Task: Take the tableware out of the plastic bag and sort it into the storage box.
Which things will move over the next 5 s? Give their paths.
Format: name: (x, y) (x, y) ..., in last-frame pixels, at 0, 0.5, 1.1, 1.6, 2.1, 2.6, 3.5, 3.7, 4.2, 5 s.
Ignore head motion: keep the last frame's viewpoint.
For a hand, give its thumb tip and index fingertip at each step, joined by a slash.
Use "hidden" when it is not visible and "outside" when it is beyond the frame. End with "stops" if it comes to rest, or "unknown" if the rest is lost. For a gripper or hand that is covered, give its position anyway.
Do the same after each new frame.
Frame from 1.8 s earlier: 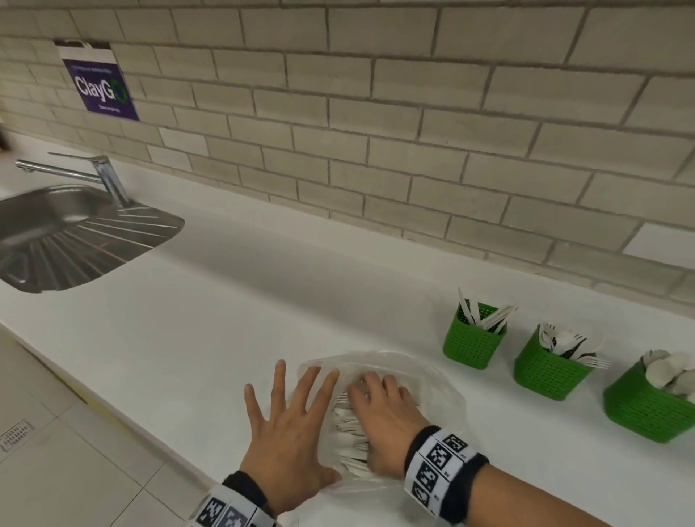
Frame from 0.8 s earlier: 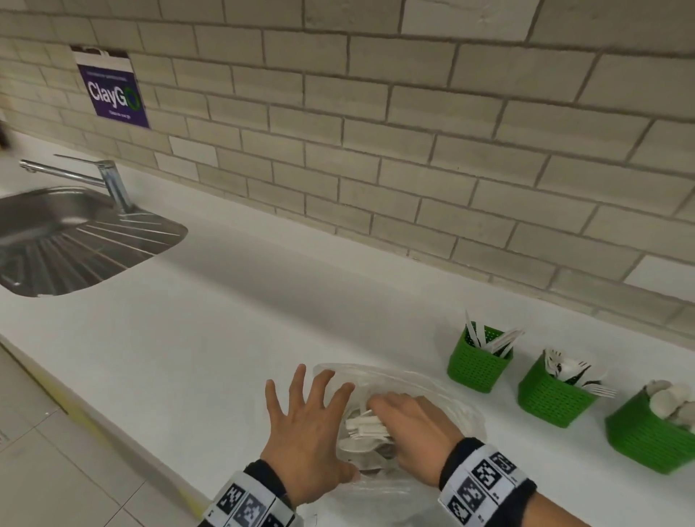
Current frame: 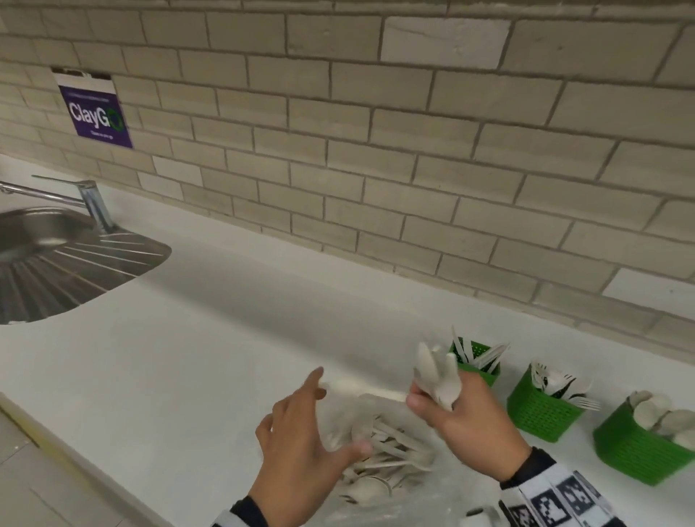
bunch of white plastic cutlery: (438, 380) (496, 467) (678, 522) outside (632, 502) (599, 471) (593, 487) (597, 492) (597, 492) (618, 502)
white plastic spoon: hidden hidden hidden hidden hidden hidden hidden hidden outside (671, 523)
left hand: (377, 444)/(330, 368) (452, 361)/(461, 398) outside/(691, 526) outside/(677, 502) (645, 471)/(651, 481) (603, 432)/(630, 461) (599, 440)/(590, 457) (604, 441)/(592, 460) (605, 436)/(585, 451) (627, 455)/(626, 475)
right hand: (409, 397)/(422, 409) (455, 448)/(442, 411) (645, 519)/(616, 508) outside/(617, 489) (617, 513)/(612, 467) (608, 507)/(600, 442) outside outside outside outside

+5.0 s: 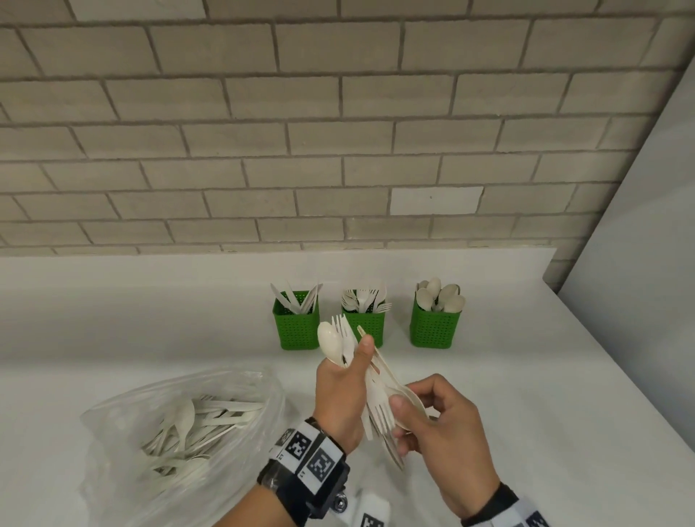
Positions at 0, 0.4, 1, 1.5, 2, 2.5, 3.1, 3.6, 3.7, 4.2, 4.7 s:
bunch of white plastic cutlery: (361, 378) (334, 362) (363, 380) (329, 363) (302, 360) (359, 397) (313, 365) (345, 352) (339, 344) (334, 343) (328, 350)
white plastic spoon: (392, 376) (436, 370) (378, 338) hidden hidden hidden hidden hidden hidden hidden hidden
white plastic spoon: hidden hidden hidden (360, 427) (387, 421) (374, 354) hidden hidden hidden hidden hidden
white plastic fork: (380, 404) (348, 381) (376, 407) (356, 374) hidden hidden hidden (375, 376) (371, 369) (366, 360) (361, 363)
left hand: (371, 338)/(371, 355) (350, 330)/(350, 340) (390, 349)/(391, 351) (342, 327)/(342, 324) (309, 314)/(315, 327) (380, 356)/(387, 357) (311, 319)/(318, 339) (357, 318)/(360, 325) (348, 308)/(352, 319) (343, 309)/(350, 324) (328, 307)/(334, 325)
right hand: (393, 403)/(402, 407) (460, 365)/(462, 367) (372, 327)/(372, 309) (369, 437)/(365, 420) (417, 425)/(416, 411) (361, 333)/(365, 333) (344, 468)/(350, 416) (371, 426)/(372, 400) (376, 418)/(385, 402) (383, 400)/(391, 383) (373, 415)/(382, 404)

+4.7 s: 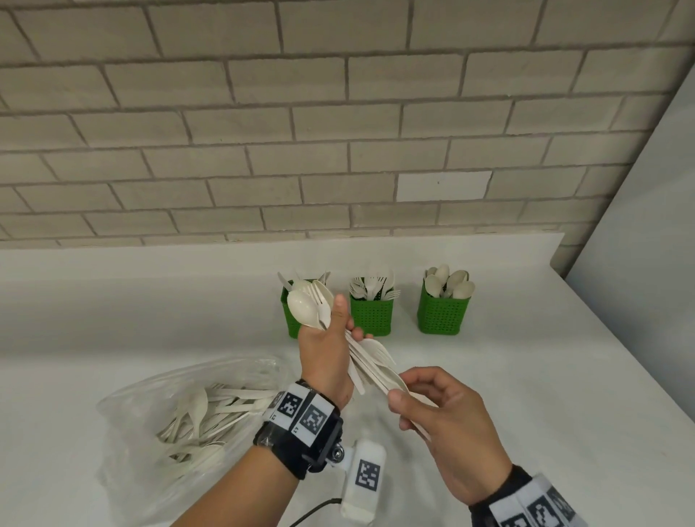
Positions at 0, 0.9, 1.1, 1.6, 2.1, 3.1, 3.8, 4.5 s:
bunch of white plastic cutlery: (341, 337) (370, 381) (373, 381) (342, 336) (340, 337) (314, 329) (379, 324) (347, 346)
white plastic knife: (391, 391) (393, 349) (379, 346) hidden hidden hidden hidden hidden
white plastic fork: (375, 349) (376, 435) (386, 435) (375, 377) (388, 374) (309, 288) (404, 312) (374, 314)
left hand: (340, 294)/(346, 312) (398, 359)/(395, 370) (412, 376)/(403, 362) (362, 318)/(363, 322) (363, 320)/(363, 321) (341, 305)/(333, 312) (428, 339)/(419, 320) (384, 363)/(381, 351)
right hand: (388, 400)/(396, 389) (393, 343)/(394, 327) (374, 340)/(375, 325) (364, 392)/(374, 370) (410, 391)/(399, 390) (377, 429)/(366, 427) (411, 337)/(377, 320) (352, 341)/(359, 332)

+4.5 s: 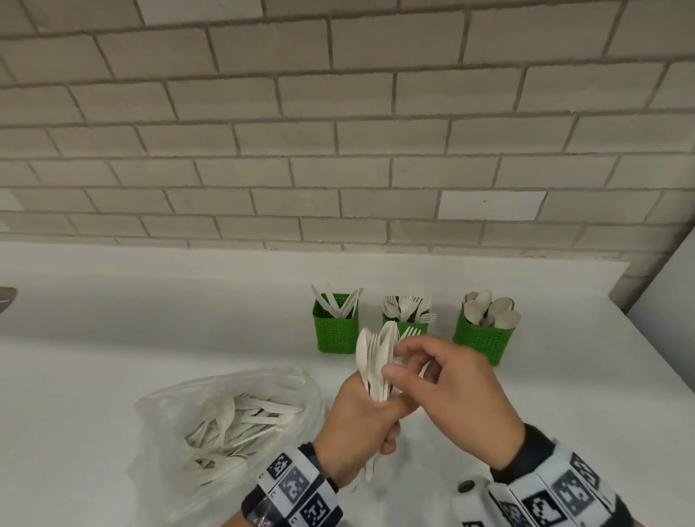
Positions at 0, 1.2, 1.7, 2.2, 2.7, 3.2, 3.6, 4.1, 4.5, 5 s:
bunch of white plastic cutlery: (378, 375) (370, 392) (365, 400) (331, 395) (301, 361) (302, 363) (248, 353) (232, 346) (311, 342) (393, 374)
white plastic fork: (408, 342) hidden hidden (376, 366) (322, 329) (326, 343) (269, 328) (254, 323) (346, 330) (443, 380)
white plastic knives: hidden (393, 386) (415, 344) (395, 310) (385, 399) (342, 377) (345, 264) (327, 300) hidden hidden
left hand: (416, 398)/(413, 382) (396, 379)/(403, 391) (401, 398)/(403, 389) (365, 405)/(365, 393) (338, 348)/(329, 352) (332, 356)/(333, 375) (267, 337)/(274, 348) (252, 330)/(258, 339) (340, 334)/(353, 343) (431, 378)/(446, 384)
right hand: (384, 371)/(391, 362) (393, 361)/(395, 367) (386, 330)/(386, 325) (382, 296)/(391, 302) (370, 416)/(382, 421) (335, 385)/(316, 381) (342, 265)/(330, 257) (333, 296)/(322, 278) (355, 310)/(346, 298) (440, 358)/(438, 349)

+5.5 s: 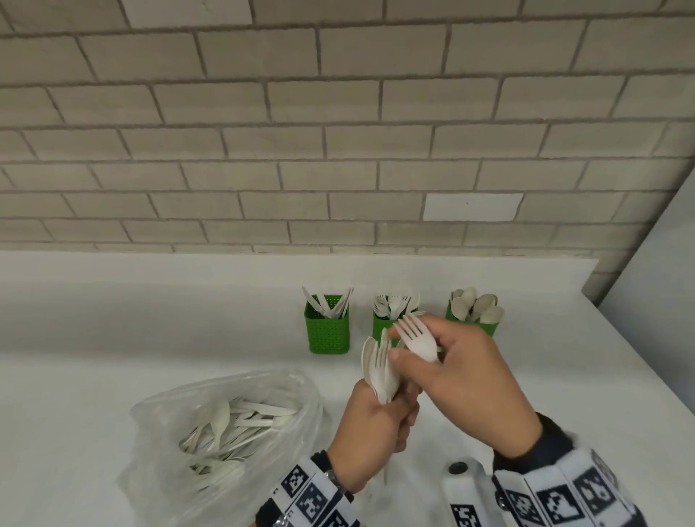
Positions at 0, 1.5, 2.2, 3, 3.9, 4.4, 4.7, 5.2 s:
bunch of white plastic cutlery: (381, 375) (328, 345) (323, 327) (340, 339) (394, 355) (410, 363) (405, 372) (397, 349)
white plastic fork: (421, 346) (405, 251) (392, 286) (426, 246) hidden hidden hidden hidden
left hand: (409, 390)/(406, 405) (346, 356)/(352, 382) (341, 333)/(353, 346) (353, 347)/(363, 355) (410, 361)/(419, 379) (427, 375)/(425, 403) (425, 381)/(422, 396) (409, 356)/(413, 383)
right hand: (391, 350)/(388, 345) (399, 251)/(402, 238) (391, 289)/(391, 284) (420, 248)/(411, 240) (410, 347)/(406, 326) (416, 340)/(424, 341) (411, 349)/(419, 352) (411, 338)/(413, 337)

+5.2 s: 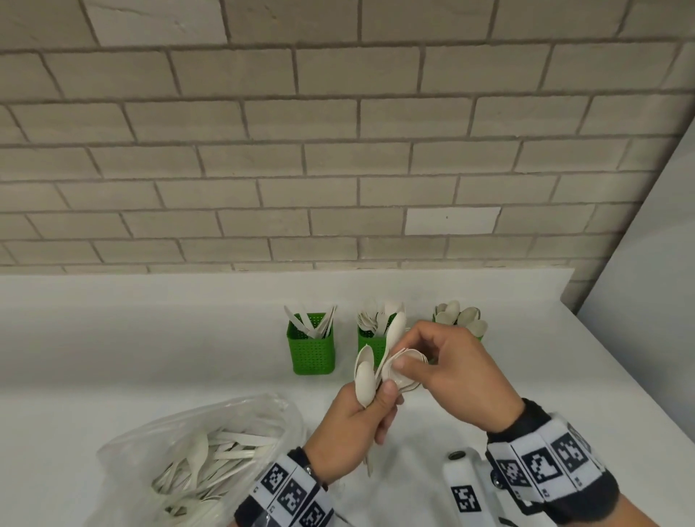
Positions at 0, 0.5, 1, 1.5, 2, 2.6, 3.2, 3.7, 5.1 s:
bunch of white plastic cutlery: (381, 373) (384, 368) (378, 369) (298, 335) (311, 340) (380, 359) (379, 359) (387, 343) (419, 370)
white plastic fork: hidden (395, 348) (399, 325) (386, 288) hidden hidden hidden hidden hidden
pair of white plastic spoons: (404, 371) (411, 367) (404, 365) (362, 349) (323, 334) (457, 351) (464, 303) (452, 315) (464, 317)
left hand: (394, 380)/(399, 408) (399, 378)/(385, 405) (393, 374)/(379, 397) (314, 336)/(310, 365) (318, 351)/(334, 364) (399, 367)/(413, 383) (405, 367)/(386, 407) (414, 351)/(392, 384) (433, 411)/(432, 409)
right hand: (395, 361)/(397, 361) (395, 344)/(400, 342) (418, 307)/(400, 303) (403, 264)/(389, 260) (359, 319)/(354, 303) (474, 340)/(465, 324) (473, 298)/(465, 290) (452, 323)/(449, 290) (417, 374)/(402, 341)

